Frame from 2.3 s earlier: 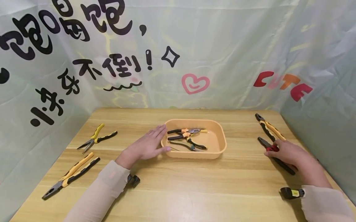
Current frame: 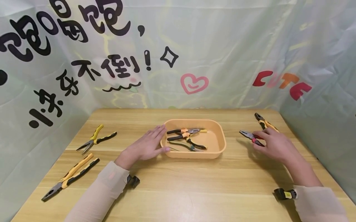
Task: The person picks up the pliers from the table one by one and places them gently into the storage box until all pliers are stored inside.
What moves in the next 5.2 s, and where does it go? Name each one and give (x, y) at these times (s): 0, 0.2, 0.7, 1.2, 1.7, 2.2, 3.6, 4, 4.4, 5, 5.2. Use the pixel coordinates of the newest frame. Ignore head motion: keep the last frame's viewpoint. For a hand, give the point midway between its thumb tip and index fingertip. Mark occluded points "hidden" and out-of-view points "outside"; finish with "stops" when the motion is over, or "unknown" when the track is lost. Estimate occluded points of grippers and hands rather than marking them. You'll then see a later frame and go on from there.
red and black pliers: (259, 141) (258, 141) (253, 139) (246, 135) (234, 133) (222, 132) (198, 136) (194, 139) (191, 141) (188, 143) (187, 145)
right hand: (257, 141) (255, 140) (251, 140) (243, 137) (231, 135) (220, 133) (196, 138) (192, 141) (188, 143) (185, 145) (185, 146)

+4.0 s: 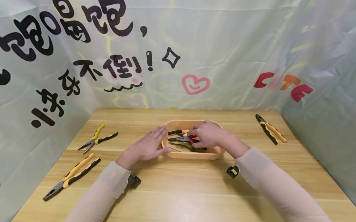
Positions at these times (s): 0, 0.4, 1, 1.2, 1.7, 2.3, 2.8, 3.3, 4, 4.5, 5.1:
red and black pliers: (195, 140) (192, 142) (190, 144) stops
right hand: (193, 142) (190, 143) (187, 146) (186, 147) (187, 145) (192, 140) (198, 137) (210, 131) (225, 128) (234, 125) (242, 124)

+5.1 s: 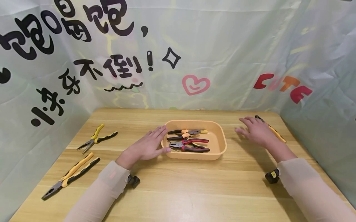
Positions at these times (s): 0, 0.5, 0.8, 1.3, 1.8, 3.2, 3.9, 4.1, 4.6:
right hand: (241, 125) (246, 124) (251, 124) (259, 125) (264, 126) (270, 128) (271, 131) (271, 132) (269, 130)

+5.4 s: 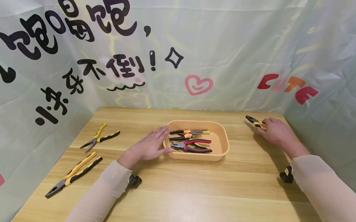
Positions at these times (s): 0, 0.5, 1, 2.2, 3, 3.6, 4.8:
orange and black combination pliers: (263, 126) (258, 124) (253, 122) (228, 120) (213, 124) (205, 127) (195, 133)
right hand: (265, 127) (259, 124) (254, 123) (230, 121) (216, 125) (206, 128) (195, 134)

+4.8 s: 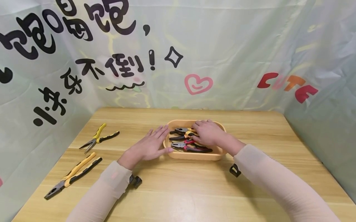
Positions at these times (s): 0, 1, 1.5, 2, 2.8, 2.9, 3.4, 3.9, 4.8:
right hand: (195, 133) (198, 131) (205, 131) (213, 132) (220, 137) (221, 138) (224, 142) stops

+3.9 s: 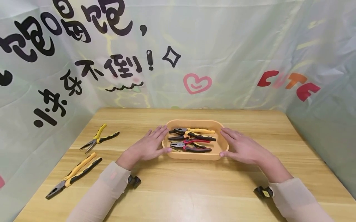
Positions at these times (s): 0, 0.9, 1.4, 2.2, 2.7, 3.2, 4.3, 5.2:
large orange and black combination pliers: (73, 176) (73, 176) (73, 176) (73, 176) (73, 176) (73, 176) (73, 176) (80, 171)
left hand: (172, 138) (162, 140) (149, 142) (129, 148) (118, 152) (110, 155) (93, 164) (99, 162)

